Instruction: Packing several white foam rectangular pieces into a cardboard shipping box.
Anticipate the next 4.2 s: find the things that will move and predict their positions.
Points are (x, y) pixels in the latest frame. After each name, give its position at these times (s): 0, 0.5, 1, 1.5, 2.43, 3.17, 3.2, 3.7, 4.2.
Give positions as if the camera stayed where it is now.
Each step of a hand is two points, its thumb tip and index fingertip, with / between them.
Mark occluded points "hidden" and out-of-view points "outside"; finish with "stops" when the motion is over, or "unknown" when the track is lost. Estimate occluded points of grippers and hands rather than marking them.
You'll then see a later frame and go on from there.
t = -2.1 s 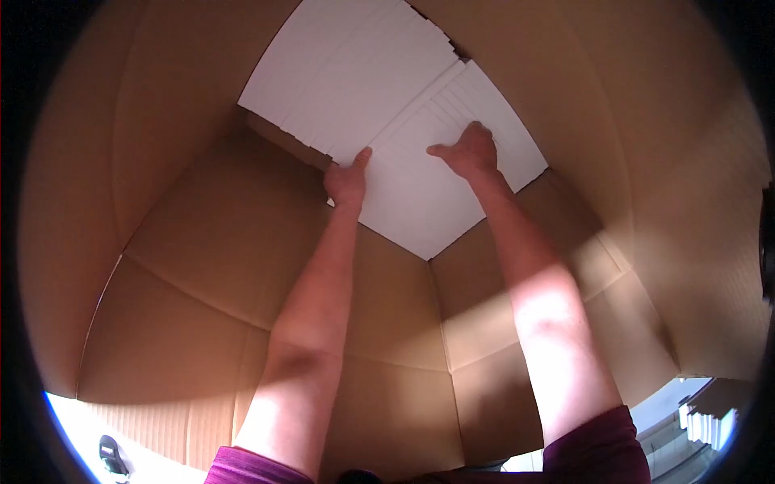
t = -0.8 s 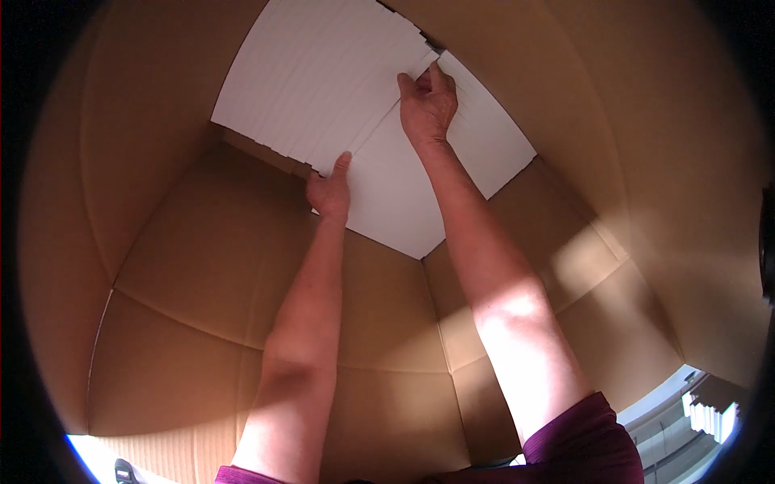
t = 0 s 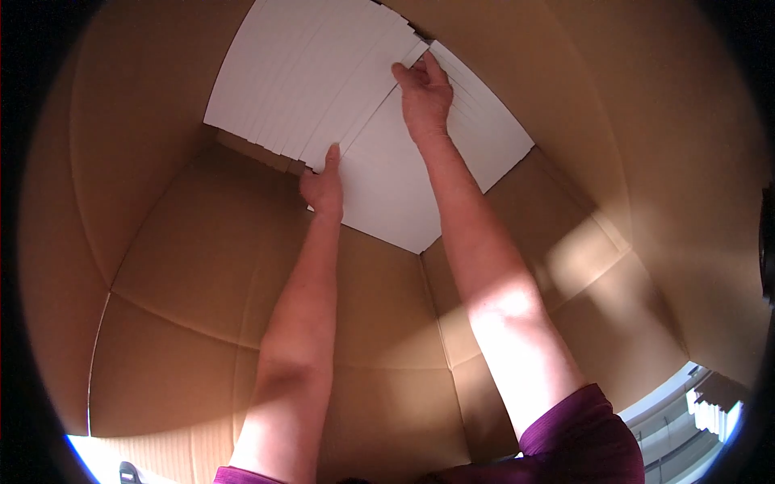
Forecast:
right hand: (392, 66)/(418, 53) (416, 48)/(427, 58) (417, 48)/(431, 54) (413, 51)/(429, 56) (394, 60)/(415, 57) (405, 62)/(422, 50) (406, 62)/(422, 50) (405, 58)/(419, 48) (425, 43)/(440, 55)

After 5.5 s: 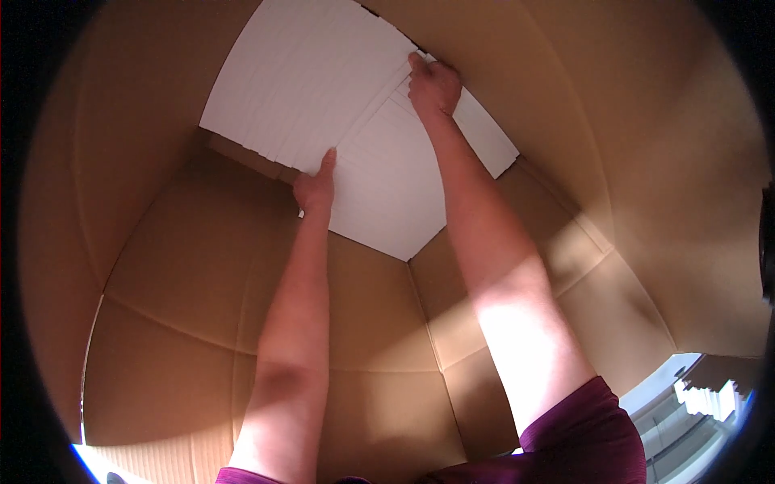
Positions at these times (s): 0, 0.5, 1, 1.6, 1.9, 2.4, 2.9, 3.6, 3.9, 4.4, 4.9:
row of white foam pieces: (310, 82) (303, 87) (308, 85) (309, 81) (311, 82) (308, 82) (310, 80) (315, 79) (309, 78) (294, 85) (295, 84)
left hand: (333, 152)/(314, 177) (332, 159)/(319, 192) (333, 161)/(318, 188) (298, 137)/(294, 162) (307, 134)/(292, 156) (278, 130)/(275, 148) (304, 134)/(286, 143) (327, 139)/(312, 162) (326, 141)/(309, 159) (304, 135)/(295, 156) (280, 127)/(278, 154)
right hand: (411, 56)/(415, 75) (409, 59)/(405, 80) (411, 60)/(405, 81) (415, 58)/(410, 81) (419, 58)/(413, 81) (416, 59)/(413, 80) (417, 55)/(414, 78) (421, 57)/(417, 79) (405, 61)/(411, 81) (357, 22)/(350, 40) (359, 19)/(355, 37)

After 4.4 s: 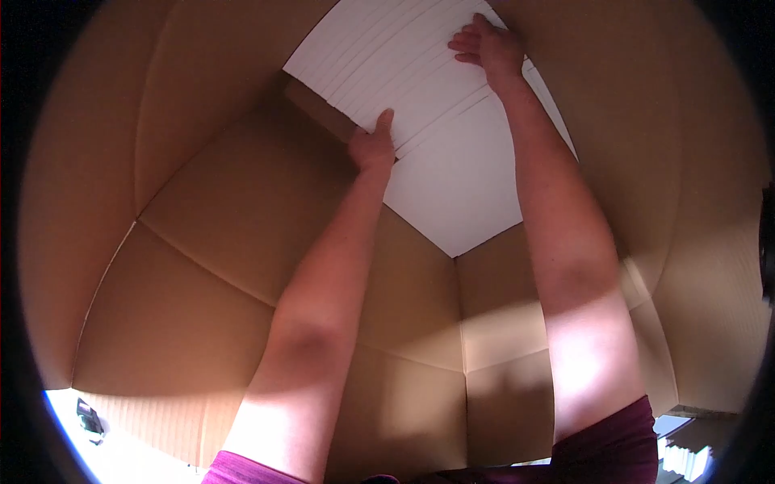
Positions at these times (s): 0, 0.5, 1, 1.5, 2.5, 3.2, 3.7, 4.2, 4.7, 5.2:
row of white foam pieces: (394, 58) (396, 56) (397, 50) (388, 48) (402, 73) (413, 72) (415, 77) (414, 66) stops
left hand: (389, 110)/(372, 128) (370, 95)/(359, 121) (389, 56)/(377, 79) (389, 59)/(378, 86) (408, 97)/(383, 116) (407, 109)/(386, 123) (405, 108)/(385, 124) (397, 109)/(375, 122) (378, 183)/(372, 184) (439, 255)/(437, 247)
right hand: (470, 16)/(458, 31) (474, 14)/(463, 30) (477, 15)/(467, 31) outside/(438, 8) (480, 57)/(466, 72) (482, 59)/(470, 71) (454, 84)/(447, 97) (416, 107)/(412, 123) (453, 216)/(450, 226) (483, 263)/(479, 264)

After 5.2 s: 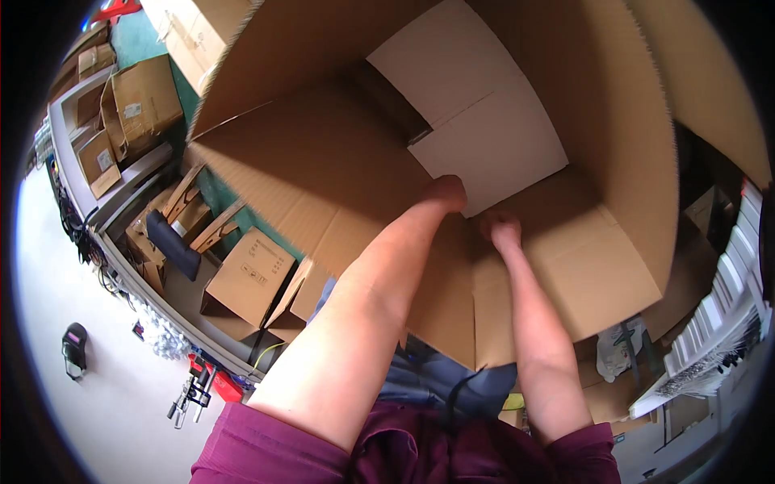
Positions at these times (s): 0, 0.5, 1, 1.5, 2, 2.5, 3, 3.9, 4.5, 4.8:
small bundle of white foam pieces: hidden hidden hidden hidden hidden hidden hidden hidden (683, 384) (678, 364)
left hand: (454, 196)/(453, 194) (478, 237)/(466, 235) (435, 258)/(428, 246) (445, 293)/(435, 275) (677, 255)/(652, 180) (741, 240)/(749, 172) unknown
right hand: (487, 213)/(484, 216) (541, 234)/(535, 231) (646, 345)/(640, 340) (692, 353)/(690, 345) (685, 339)/(683, 327) (688, 349)/(689, 340) (686, 332)/(686, 322) (689, 298)/(705, 309) (685, 393)/(687, 359) (683, 375)/(679, 356)

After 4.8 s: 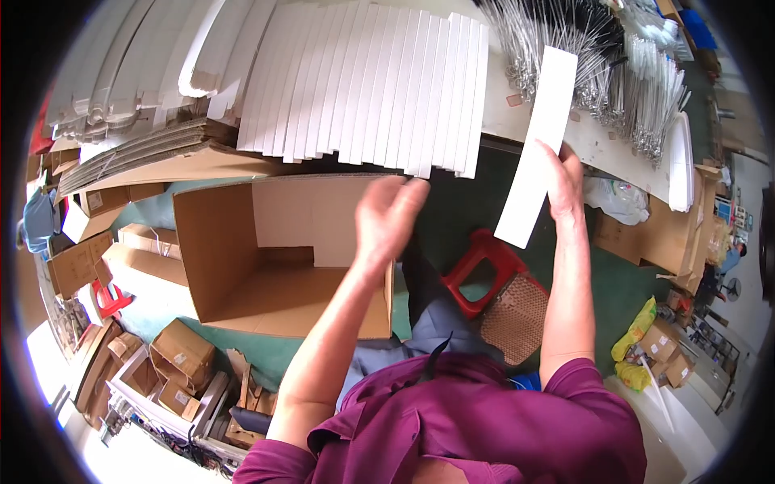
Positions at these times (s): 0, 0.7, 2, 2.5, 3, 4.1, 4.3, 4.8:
small bundle of white foam pieces: (539, 145) (507, 115) (513, 134) (507, 135) (516, 165) (281, 256) (305, 246) (322, 217)
wide bundle of white foam pieces: (418, 91) (407, 89) (429, 123) (422, 129) (444, 164) (249, 306) (268, 287) (293, 255)
left hand: (421, 187)/(401, 181) (350, 137)/(365, 144) (390, 146)/(395, 158) (390, 135)/(403, 138) (431, 203)/(426, 192) (255, 336)/(264, 327) (265, 306)/(277, 298) (283, 271)/(294, 267)
right hand: (539, 143)/(536, 140) (491, 115)/(535, 107) (505, 140)/(533, 129) (501, 135)/(511, 132) (531, 170)/(531, 161) (295, 253)/(314, 239) (307, 243)/(329, 239) (319, 218)/(349, 194)

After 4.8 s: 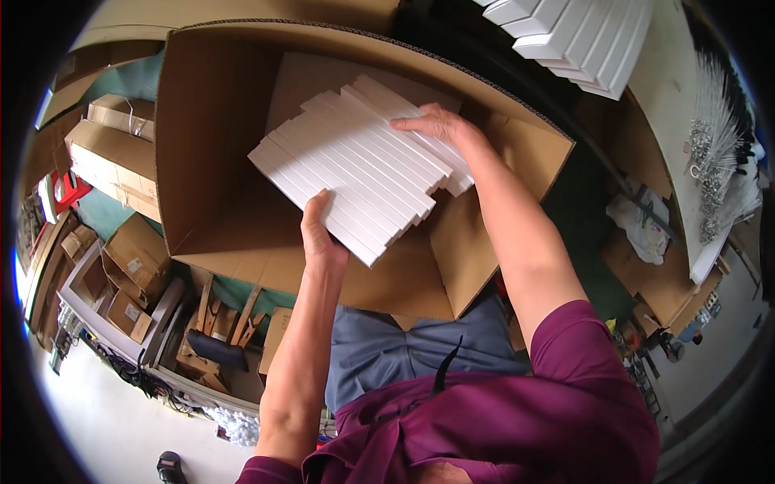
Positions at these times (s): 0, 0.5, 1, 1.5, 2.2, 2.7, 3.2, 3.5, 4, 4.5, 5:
small bundle of white foam pieces: (412, 131) (414, 109) (406, 115) (392, 121) (401, 120) (407, 119) (398, 117) (396, 114) (382, 115) (392, 110) (390, 126)
wide bundle of white foam pieces: (349, 169) (362, 148) (368, 157) (366, 164) (369, 164) (368, 162) (361, 158) (360, 157) (363, 164) (375, 158) (374, 160)
left hand: (326, 191)/(336, 184) (345, 167)/(353, 160) (358, 178)/(365, 172) (367, 191)/(373, 185) (378, 188)/(373, 195) (374, 188)/(373, 190) (371, 182)/(374, 187) (374, 181)/(379, 188) (320, 167)/(304, 181) (338, 161)/(329, 167) (339, 162)/(328, 167)
right hand: (395, 127)/(429, 108) (400, 112)/(420, 97) (397, 119)/(417, 96) (386, 123)/(400, 108) (392, 127)/(409, 105) (376, 130)/(402, 108) (376, 118)/(396, 96) (390, 132)/(399, 110) (323, 133)/(316, 114) (339, 125)/(346, 112) (339, 118)/(346, 97)

